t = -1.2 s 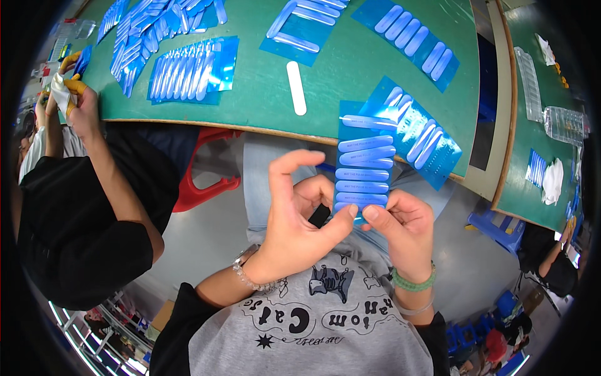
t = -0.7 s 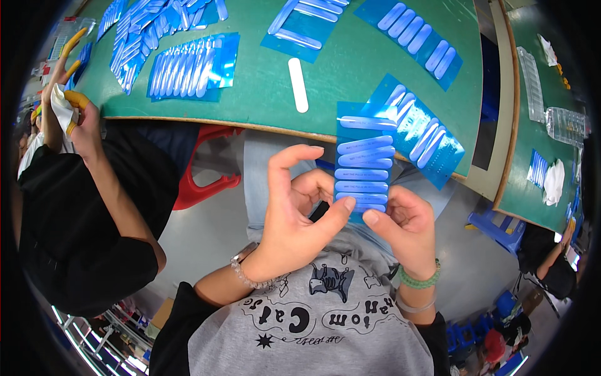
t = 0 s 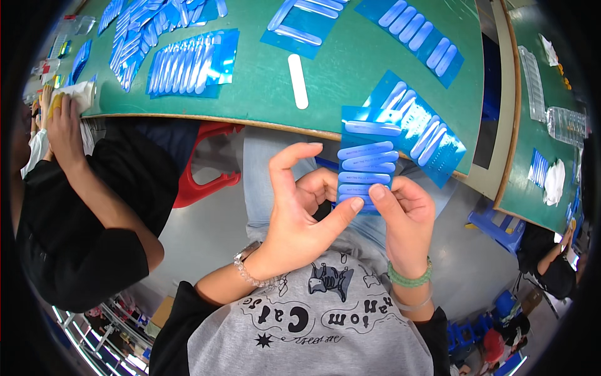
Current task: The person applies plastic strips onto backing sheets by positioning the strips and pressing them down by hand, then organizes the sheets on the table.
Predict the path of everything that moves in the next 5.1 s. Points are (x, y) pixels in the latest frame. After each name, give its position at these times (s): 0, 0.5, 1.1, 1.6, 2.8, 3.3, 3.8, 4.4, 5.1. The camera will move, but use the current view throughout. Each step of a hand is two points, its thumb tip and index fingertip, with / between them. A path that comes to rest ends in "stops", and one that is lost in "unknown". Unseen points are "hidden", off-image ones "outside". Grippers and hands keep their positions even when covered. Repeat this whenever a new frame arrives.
left hand: (356, 202)/(316, 147) (354, 194)/(313, 149) (354, 198)/(310, 146) (353, 196)/(313, 138) (351, 199)/(337, 174) (345, 195)/(335, 171) (346, 199)/(335, 182) (346, 193)/(330, 176) (345, 196)/(334, 176)
right hand: (372, 191)/(371, 192) (371, 191)/(370, 191) (373, 181)/(371, 184) (375, 183)/(372, 185) (378, 185)/(370, 182) (380, 182)/(372, 182) (385, 179)/(374, 183) (376, 186)/(371, 183) (378, 185)/(373, 183)

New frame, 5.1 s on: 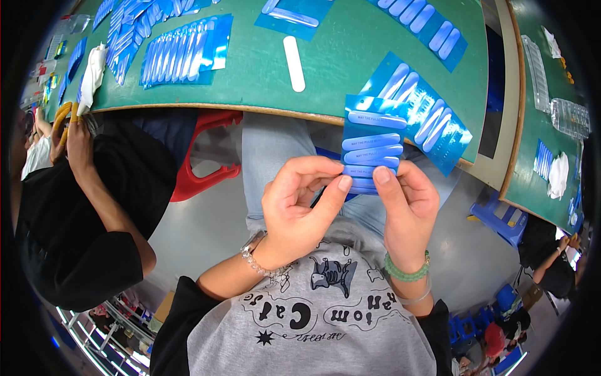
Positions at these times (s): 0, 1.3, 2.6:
blue backing sheet with strips: (374, 148) (371, 155) (390, 154)
rounded plastic strip: (371, 141) (360, 157) (332, 80)
left hand: (345, 185)/(333, 164) (357, 182)/(336, 138) (323, 85)/(326, 77)
right hand: (379, 173)/(374, 171) (380, 174)/(377, 173) (402, 170)/(397, 174)

